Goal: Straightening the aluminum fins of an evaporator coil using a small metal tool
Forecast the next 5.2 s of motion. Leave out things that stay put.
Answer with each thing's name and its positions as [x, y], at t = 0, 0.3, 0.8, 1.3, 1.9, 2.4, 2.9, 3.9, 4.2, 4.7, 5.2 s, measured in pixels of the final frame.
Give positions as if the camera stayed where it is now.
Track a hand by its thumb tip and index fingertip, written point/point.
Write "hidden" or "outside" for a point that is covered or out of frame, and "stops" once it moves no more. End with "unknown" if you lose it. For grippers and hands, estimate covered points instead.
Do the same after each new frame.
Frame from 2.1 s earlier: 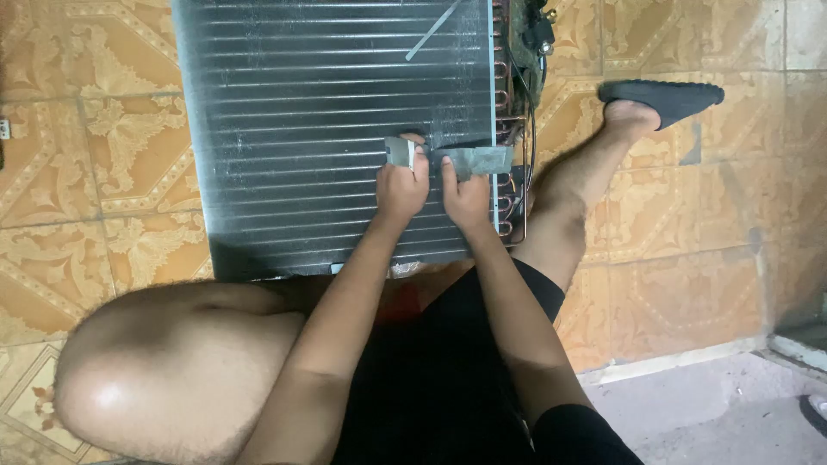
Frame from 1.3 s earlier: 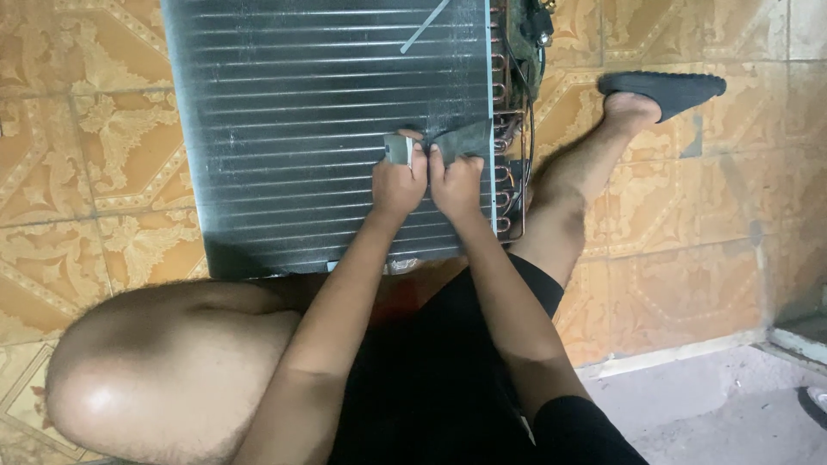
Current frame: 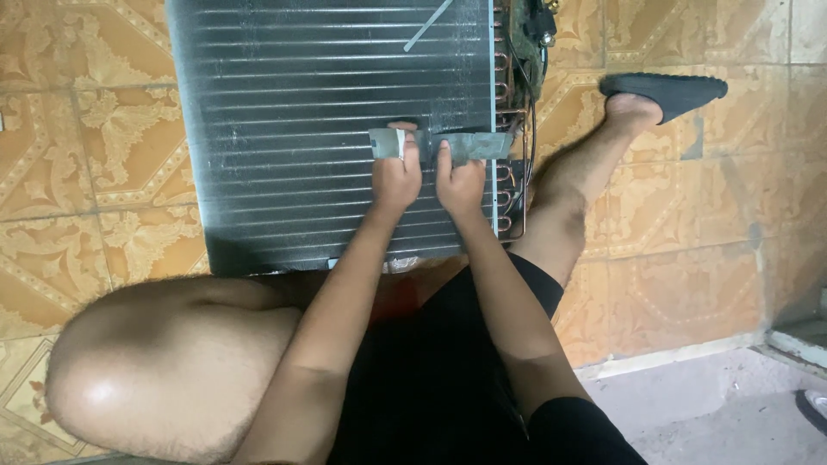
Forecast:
flat metal scraper with white band: [394, 143] [395, 142] [396, 139] [400, 130] [401, 128] [399, 126] [400, 126] [402, 126] [404, 125] [397, 124] [381, 122]
plain gray flat metal scraper: [472, 146] [472, 147] [471, 144] [469, 142] [471, 140] [463, 145] [474, 139] [466, 133] [464, 122] [484, 134] [476, 130]
left hand: [410, 138]/[417, 142] [410, 139]/[416, 133] [410, 132]/[417, 126] [414, 126]/[420, 125] [414, 128]/[421, 122] [414, 129]/[421, 121] [414, 125]/[423, 119] [417, 124]/[424, 118] [416, 123]/[423, 123] [411, 123]/[418, 116] [391, 114]/[400, 106]
right hand: [441, 146]/[440, 162] [444, 147]/[440, 170] [440, 143]/[441, 162] [441, 141]/[437, 167] [439, 141]/[438, 161] [434, 146]/[431, 152] [446, 139]/[442, 143] [438, 131]/[436, 156] [433, 125]/[435, 148] [458, 127]/[446, 149] [449, 127]/[439, 141]

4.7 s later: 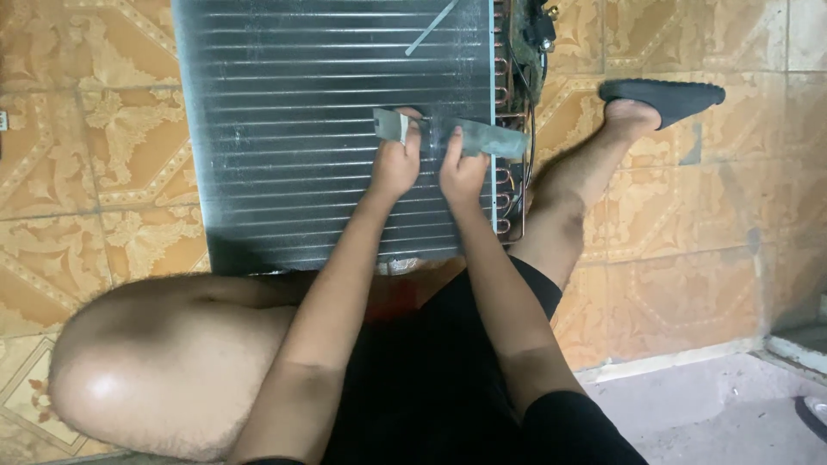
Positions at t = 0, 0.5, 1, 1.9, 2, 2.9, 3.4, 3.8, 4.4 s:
plain gray flat metal scraper: [485, 138] [477, 134] [470, 130] [472, 127] [471, 128] [470, 126] [471, 121] [470, 107] [472, 116]
left hand: [412, 126]/[420, 119] [393, 117]/[401, 110] [405, 120]/[416, 107] [406, 111]/[417, 98] [407, 111]/[417, 98] [420, 113]/[427, 105] stops
right hand: [459, 131]/[446, 152] [449, 131]/[439, 145] [440, 130]/[436, 141] [443, 126]/[436, 138] [442, 130]/[436, 140] [442, 128]/[437, 137] [439, 124]/[434, 139] [435, 111]/[445, 142] [441, 117]/[440, 142]

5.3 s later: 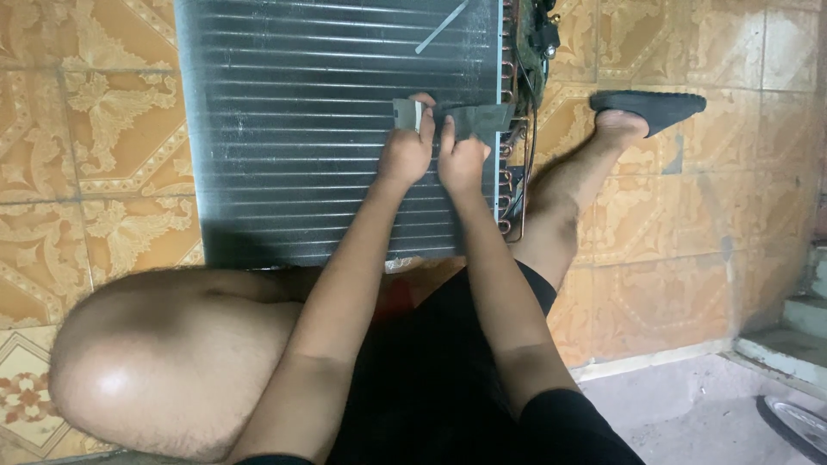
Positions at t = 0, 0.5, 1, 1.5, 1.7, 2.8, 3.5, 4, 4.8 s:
flat metal scraper with white band: [412, 116] [411, 116] [410, 118] [406, 125] [404, 128] [414, 166] stops
plain gray flat metal scraper: [474, 119] [472, 120] [465, 135] [489, 136] [489, 137] [482, 174] stops
left hand: [428, 117]/[435, 112] [428, 122]/[433, 115] [426, 121]/[434, 115] [422, 124]/[431, 118] [417, 123]/[428, 118] [430, 167]/[434, 163] [433, 170]/[435, 162] [430, 169]/[434, 163] [426, 161]/[433, 158]
right hand: [447, 118]/[442, 145] [445, 119]/[441, 149] [439, 126]/[438, 145] [461, 130]/[450, 136] [461, 134]/[450, 140] [453, 166]/[453, 198] [452, 170]/[451, 193] [453, 168]/[452, 185] [450, 168]/[450, 194]

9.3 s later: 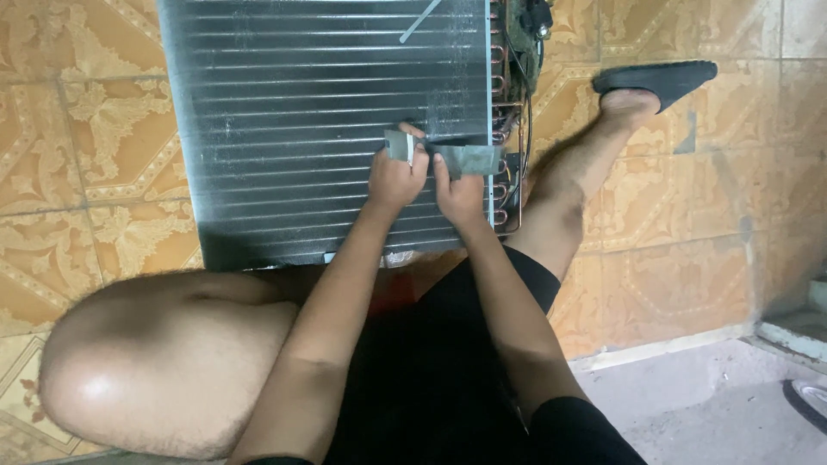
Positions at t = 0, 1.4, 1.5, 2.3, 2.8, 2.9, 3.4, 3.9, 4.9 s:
flat metal scraper with white band: [403, 147] [400, 137] [401, 137] [398, 137] [399, 137] [399, 138] [396, 133] [396, 128] [394, 126]
plain gray flat metal scraper: [465, 159] [467, 144] [467, 143] [470, 152] [474, 154] [481, 149] [473, 133] stops
left hand: [420, 147]/[422, 139] [417, 134]/[422, 146] [416, 137]/[422, 138] [416, 138]/[419, 135] [415, 138]/[418, 132] [415, 134]/[422, 137] [415, 133]/[416, 123] [412, 130]/[416, 121] [409, 128]/[415, 120]
right hand: [440, 149]/[436, 178] [440, 143]/[437, 173] [440, 140]/[436, 170] [443, 149]/[440, 160] [447, 152]/[443, 154] [454, 148]/[442, 160] [443, 131]/[439, 151] [435, 134]/[439, 148] [443, 134]/[441, 138]

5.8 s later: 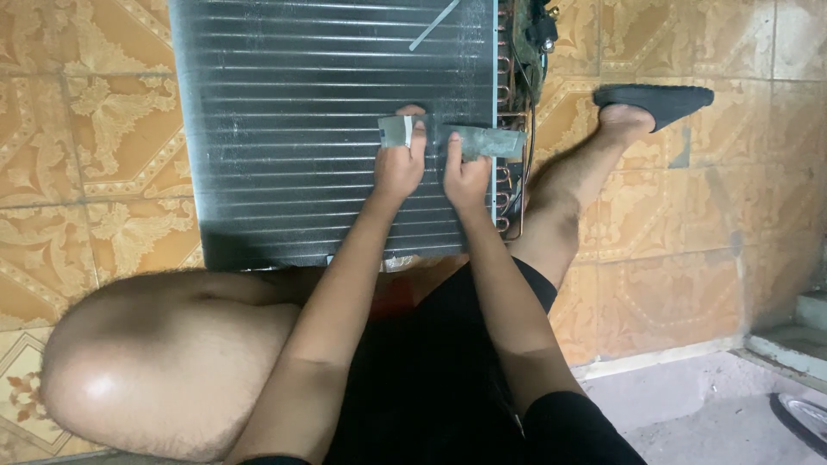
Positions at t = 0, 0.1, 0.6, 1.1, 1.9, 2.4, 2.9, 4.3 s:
flat metal scraper with white band: [401, 132] [400, 131] [402, 130] [403, 118] [399, 119] [399, 120] [400, 120] [407, 158]
plain gray flat metal scraper: [482, 142] [482, 141] [474, 138] [474, 125] [466, 132] [475, 127] [473, 126] [479, 167]
left hand: [418, 128]/[423, 121] [418, 126]/[423, 119] [419, 124]/[426, 117] [417, 122]/[424, 113] [415, 120]/[422, 113] [417, 120]/[423, 112] [416, 121]/[422, 113] [426, 161]/[428, 157]
right hand: [454, 138]/[447, 151] [453, 136]/[445, 148] [448, 131]/[443, 149] [443, 129]/[442, 149] [436, 136]/[437, 155] [445, 130]/[443, 134] [443, 128]/[440, 144] [449, 162]/[449, 189]

